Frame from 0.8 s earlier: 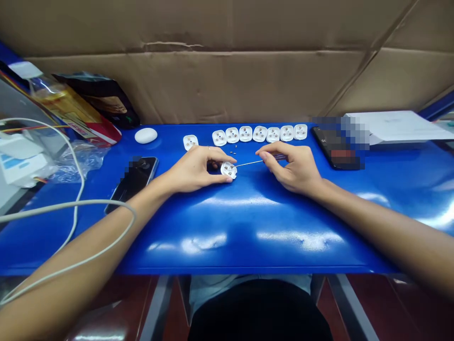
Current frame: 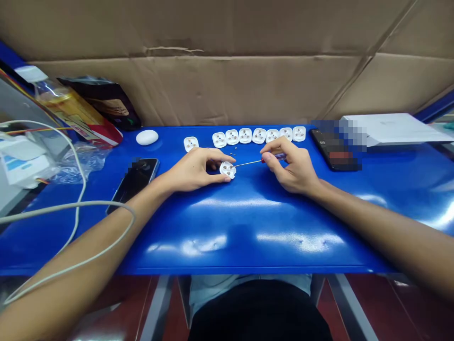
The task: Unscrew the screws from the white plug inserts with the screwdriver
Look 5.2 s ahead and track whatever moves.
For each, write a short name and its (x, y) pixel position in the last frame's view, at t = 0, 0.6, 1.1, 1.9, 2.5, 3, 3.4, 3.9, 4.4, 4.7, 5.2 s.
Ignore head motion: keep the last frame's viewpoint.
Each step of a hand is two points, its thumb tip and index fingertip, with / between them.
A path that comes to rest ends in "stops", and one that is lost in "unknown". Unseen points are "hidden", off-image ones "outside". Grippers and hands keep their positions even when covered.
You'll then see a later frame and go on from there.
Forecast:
red-handled screwdriver: (260, 161) (262, 160) (262, 159) (262, 161) (261, 162) (261, 161) (264, 150) (260, 149) (263, 153) (258, 160) (259, 161)
left hand: (233, 179)/(238, 162) (235, 180)/(238, 163) (235, 180)/(238, 163) (234, 181)/(239, 163) (234, 181)/(239, 163) (234, 180)/(239, 162) (236, 180)/(239, 156) (239, 175)/(241, 152) (236, 182)/(234, 154) (234, 177)/(236, 159) (236, 178)/(237, 160)
right hand: (264, 158)/(263, 154) (263, 162)/(263, 152) (266, 155)/(263, 153) (265, 160)/(261, 155) (264, 159)/(263, 158) (262, 157)/(262, 157) (267, 147)/(265, 146) (266, 149)/(260, 148) (273, 151)/(266, 151) (263, 161)/(256, 161) (261, 158)/(256, 159)

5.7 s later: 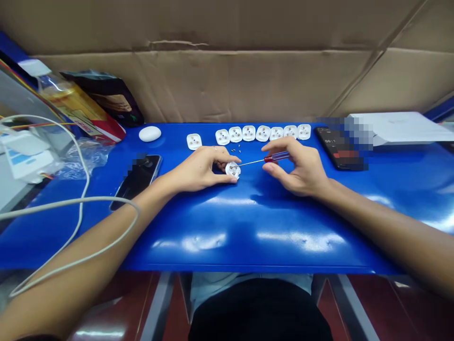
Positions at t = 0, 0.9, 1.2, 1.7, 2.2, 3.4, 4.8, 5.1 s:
red-handled screwdriver: (264, 160) (268, 160) (267, 161) (267, 160) (266, 161) (267, 161) (265, 156) (266, 147)
left hand: (240, 181)/(245, 163) (241, 181)/(246, 164) (240, 181)/(245, 164) (241, 180)/(245, 165) (241, 181)/(245, 165) (242, 182)/(246, 164) (239, 169)/(237, 149) (243, 171)/(247, 152)
right hand: (263, 166)/(263, 155) (269, 161)/(268, 151) (270, 158)/(269, 154) (266, 167)/(266, 152) (270, 156)/(268, 157) (268, 158)/(265, 152) (271, 152)/(267, 150) (271, 147)/(266, 144)

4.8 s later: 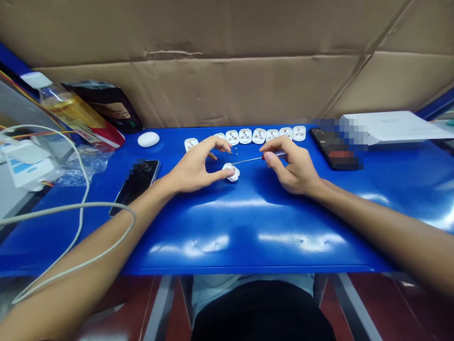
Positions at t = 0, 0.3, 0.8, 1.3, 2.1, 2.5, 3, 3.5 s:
red-handled screwdriver: (260, 158) (261, 150) (262, 148) (262, 166) (261, 166) stops
left hand: (235, 172)/(233, 152) (239, 174)/(243, 155) (238, 171)/(239, 153) (236, 183)/(235, 164) stops
right hand: (265, 155)/(262, 152) (266, 149)/(261, 147) (270, 148)/(264, 146) (266, 163)/(264, 163) (260, 162)/(257, 158) (258, 170)/(255, 165) (260, 173)/(254, 165) (259, 170)/(258, 161)

